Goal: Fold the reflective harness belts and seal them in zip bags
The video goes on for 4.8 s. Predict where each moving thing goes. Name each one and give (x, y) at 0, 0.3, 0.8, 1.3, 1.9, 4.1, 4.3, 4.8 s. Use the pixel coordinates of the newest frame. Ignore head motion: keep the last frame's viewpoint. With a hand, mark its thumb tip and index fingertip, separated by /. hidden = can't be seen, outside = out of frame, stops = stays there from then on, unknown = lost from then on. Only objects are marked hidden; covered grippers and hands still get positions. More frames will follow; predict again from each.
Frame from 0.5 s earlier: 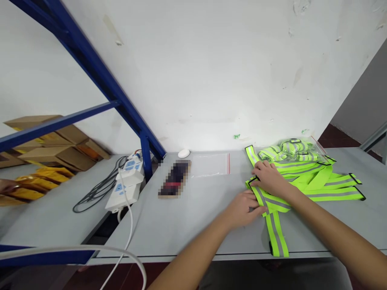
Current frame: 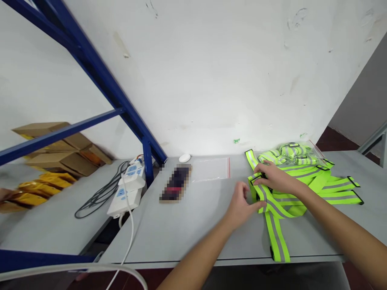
neon green reflective harness belt: (279, 196) (283, 187) (281, 195) (279, 194) (276, 190) (278, 198) (283, 197) (293, 205)
left hand: (265, 203)/(253, 191) (271, 186)/(270, 178) (266, 177)/(265, 185) unknown
right hand: (255, 181)/(256, 177) (265, 163)/(266, 158) (274, 159)/(269, 156) (259, 216)/(255, 184) (307, 196)/(297, 181) (264, 215)/(258, 196) (272, 216)/(262, 199) (303, 227)/(291, 212)

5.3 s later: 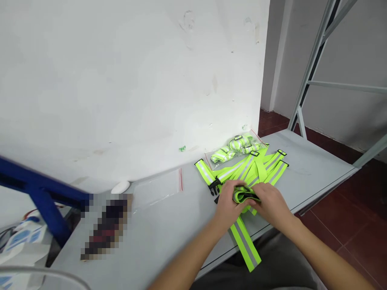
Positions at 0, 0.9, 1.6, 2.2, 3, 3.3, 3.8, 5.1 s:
neon green reflective harness belt: (245, 190) (228, 197) (215, 196) (212, 194) (207, 195) (208, 197) (214, 207) (195, 189)
left hand: (252, 202)/(240, 186) (200, 151)/(220, 153) unknown
right hand: (250, 195)/(253, 198) (239, 225)/(228, 221) (233, 226)/(222, 218) (220, 221)/(230, 212) (223, 197)/(214, 198) (225, 201)/(216, 197) (229, 218)/(227, 219) (225, 199)/(225, 199)

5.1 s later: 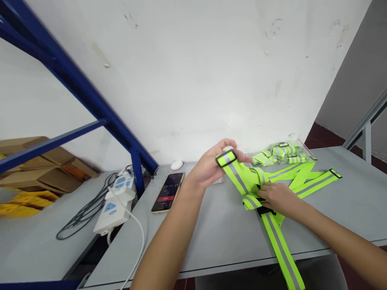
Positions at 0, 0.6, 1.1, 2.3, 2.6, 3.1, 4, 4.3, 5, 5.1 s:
neon green reflective harness belt: (247, 183) (253, 190) (260, 175) (248, 162) (245, 185) (246, 201) (249, 194) (246, 185) stops
left hand: (234, 153)/(236, 151) (248, 187)/(253, 161) (258, 173)/(259, 165) (257, 174)/(254, 168) (248, 182)/(251, 181) (234, 181)/(249, 178) (249, 209)/(254, 189) (246, 199)/(253, 186) (253, 194)/(255, 181) (249, 193)/(252, 187)
right hand: (265, 201)/(266, 202) (271, 206)/(271, 202) (262, 183)/(266, 174) (254, 166)/(259, 162) (249, 193)/(259, 191) (243, 223)/(254, 218) (246, 191)/(250, 197) (252, 185)/(254, 189) (252, 179)/(250, 177) (253, 175)/(251, 174)

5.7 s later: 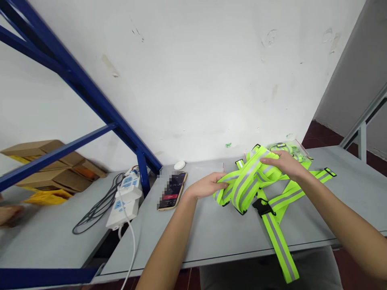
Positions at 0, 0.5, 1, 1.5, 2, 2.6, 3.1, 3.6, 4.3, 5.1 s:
neon green reflective harness belt: (251, 177) (259, 169) (256, 171) (260, 174) (258, 173) (260, 165) (269, 157) (247, 202) (243, 196) (244, 189)
left hand: (231, 186)/(236, 185) (226, 169)/(228, 169) (232, 185)/(225, 169) (225, 185)/(222, 178) unknown
right hand: (260, 160)/(260, 159) (270, 158)/(268, 159) (270, 157)/(273, 157) (274, 161)/(275, 163) (270, 164)/(269, 165) (263, 165)/(265, 163) (271, 159)/(272, 154) (255, 215)/(246, 209) (238, 196)/(247, 181) (243, 172)/(259, 177)

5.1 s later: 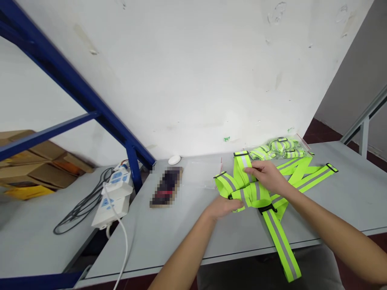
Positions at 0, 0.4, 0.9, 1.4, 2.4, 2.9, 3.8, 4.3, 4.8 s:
neon green reflective harness belt: (245, 185) (247, 182) (243, 179) (237, 175) (250, 193) (252, 191) (242, 186) (239, 184) (245, 185)
left hand: (246, 205)/(251, 196) (251, 204)/(256, 209) (242, 183)/(251, 187) (232, 177)/(239, 184) (247, 201)/(252, 197) (253, 199)/(255, 187) (248, 188)/(246, 183) (242, 182)/(241, 176) unknown
right hand: (244, 168)/(261, 173) (235, 157)/(249, 161) (255, 183)/(258, 178) (250, 187)/(247, 179) (260, 188)/(254, 188) (262, 196)/(251, 177) (250, 176)/(239, 176) (252, 197)/(240, 178) (264, 188)/(243, 184)

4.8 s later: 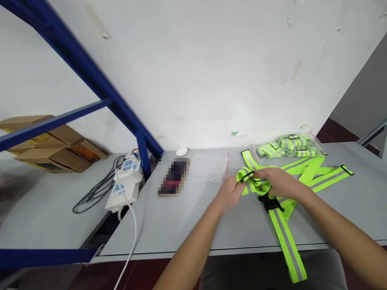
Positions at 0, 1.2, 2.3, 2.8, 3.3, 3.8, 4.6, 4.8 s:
neon green reflective harness belt: (252, 182) (244, 172) (269, 159) (261, 188) (267, 195) (262, 194) (258, 168) (257, 167)
clear zip bag with red seal: (209, 167) (209, 167) (209, 167) (209, 167) (241, 176) (241, 154) (243, 160) (243, 157)
right hand: (272, 186)/(250, 181) (239, 167)/(236, 161) (259, 162)/(259, 152) (268, 183)/(250, 181) (268, 194)/(260, 193) (260, 191)/(250, 191) (267, 173)/(257, 163) (268, 173)/(259, 164)

